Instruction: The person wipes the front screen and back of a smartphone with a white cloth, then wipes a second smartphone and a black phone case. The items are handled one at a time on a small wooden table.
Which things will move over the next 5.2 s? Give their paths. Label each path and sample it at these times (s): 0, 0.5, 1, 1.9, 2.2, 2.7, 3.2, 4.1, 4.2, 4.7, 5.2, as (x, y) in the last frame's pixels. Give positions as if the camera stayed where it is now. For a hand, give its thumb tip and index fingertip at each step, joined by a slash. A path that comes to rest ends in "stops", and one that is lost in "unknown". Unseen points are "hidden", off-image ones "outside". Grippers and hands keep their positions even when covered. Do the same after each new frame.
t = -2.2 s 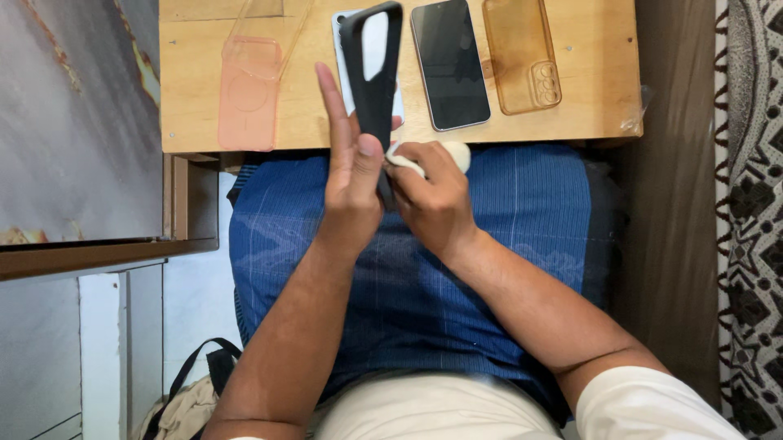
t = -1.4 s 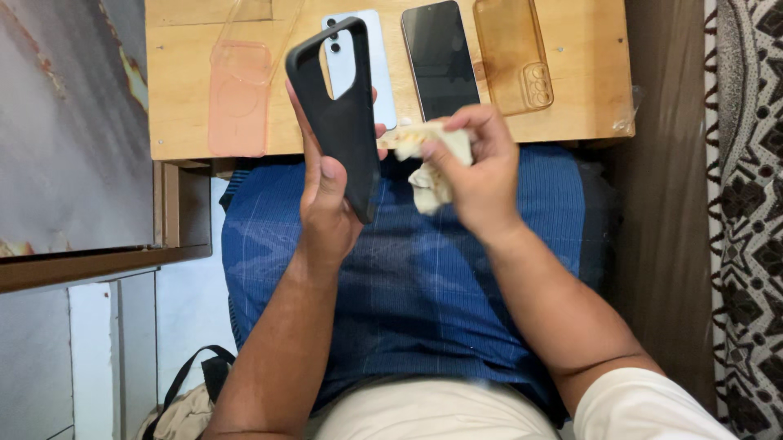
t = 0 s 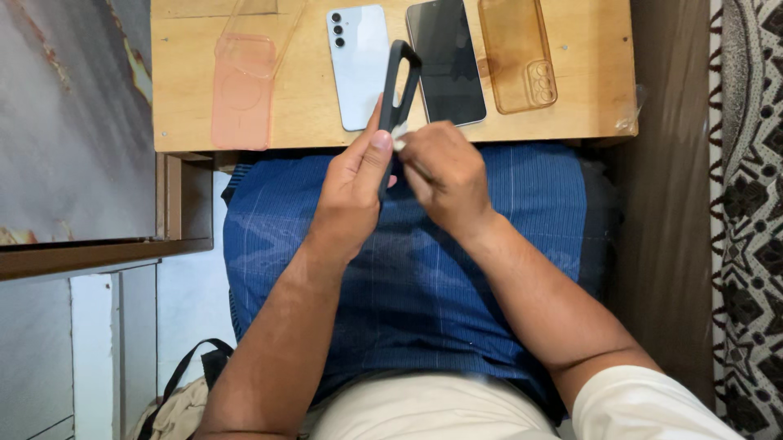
black phone case: (391, 122) (396, 126) (388, 127) (362, 122) (353, 117) (360, 116) (353, 110) (360, 114) (354, 121) (384, 142) (391, 163)
white cloth: (401, 137) (401, 158) (390, 163) (396, 161) (387, 176) (387, 165) (435, 144) (431, 221) (449, 191) (472, 136) (477, 137)
left hand: (382, 139)/(386, 103) (387, 142)/(382, 97) (368, 134)/(374, 96) (337, 154)/(341, 63) (332, 153)/(322, 55) (336, 150)/(313, 48) (330, 146)/(353, 78) (330, 142)/(321, 57) (319, 119)/(363, 82) (334, 114)/(399, 116) (335, 121)/(419, 125)
right hand: (403, 161)/(404, 156) (408, 161)/(409, 160) (401, 181)/(391, 167) (401, 177)/(403, 172) (386, 187)/(386, 180) (392, 182)/(390, 175) (437, 146)/(439, 142) (415, 189)/(401, 178) (441, 151)/(432, 140) (474, 104)/(482, 95) (480, 95)/(482, 88)

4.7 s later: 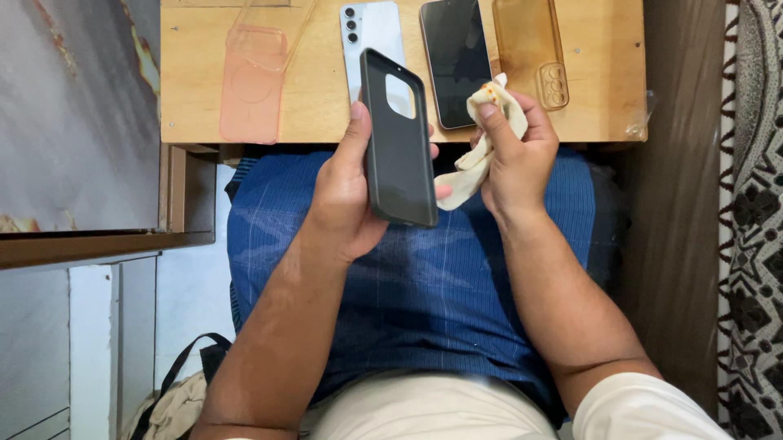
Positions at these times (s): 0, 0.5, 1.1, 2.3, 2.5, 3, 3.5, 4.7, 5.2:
black phone case: (399, 139) (406, 161) (398, 182) (397, 134) (393, 151) (393, 156) (390, 147) (343, 126) (344, 140)
white cloth: (485, 137) (496, 137) (509, 101) (435, 224) (467, 161) (459, 129) (405, 134) (400, 250) (413, 235)
left hand: (351, 109)/(415, 113) (351, 116)/(436, 123) (360, 125)/(454, 130) (393, 144)/(352, 75) (422, 168)/(355, 82) (385, 137)/(370, 85) (371, 128)/(372, 84) (317, 111)/(308, 75) (300, 117)/(373, 95)
right hand: (488, 104)/(496, 96) (495, 95)/(497, 89) (498, 70)/(499, 66) (421, 205)/(404, 194) (470, 114)/(461, 104) (455, 115)/(453, 92) (410, 154)/(392, 127) (410, 226)/(404, 209) (435, 96)/(481, 26)

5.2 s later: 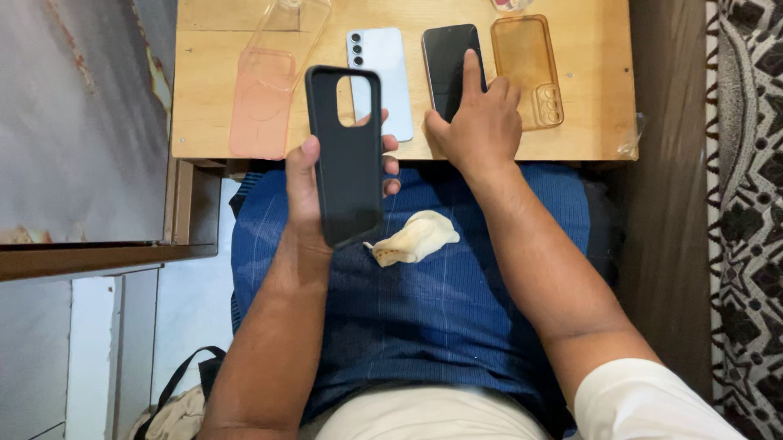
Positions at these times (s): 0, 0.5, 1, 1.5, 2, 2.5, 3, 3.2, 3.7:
black phone case: (346, 156) (345, 142) (370, 148) (367, 147) (367, 141) (379, 146) (371, 149) (367, 150) (364, 148)
lavender smartphone: (455, 86) (448, 82) (422, 117) (404, 124) (410, 122) (400, 136) (387, 138) (379, 145) (369, 145)
left hand: (306, 135)/(374, 115) (308, 124)/(338, 89) (348, 126)/(354, 72) (371, 137)/(329, 83) (370, 135)/(326, 83) (400, 150)/(334, 95) (396, 144)/(371, 100) (362, 129)/(354, 87) (336, 122)/(330, 79)
right hand: (431, 117)/(472, 54) (462, 105)/(447, 86) (471, 133)/(404, 128) (450, 137)/(404, 139) (453, 128)/(416, 123) (420, 158)/(396, 148) (401, 182)/(394, 128) (375, 197)/(385, 136) (383, 189)/(391, 135)

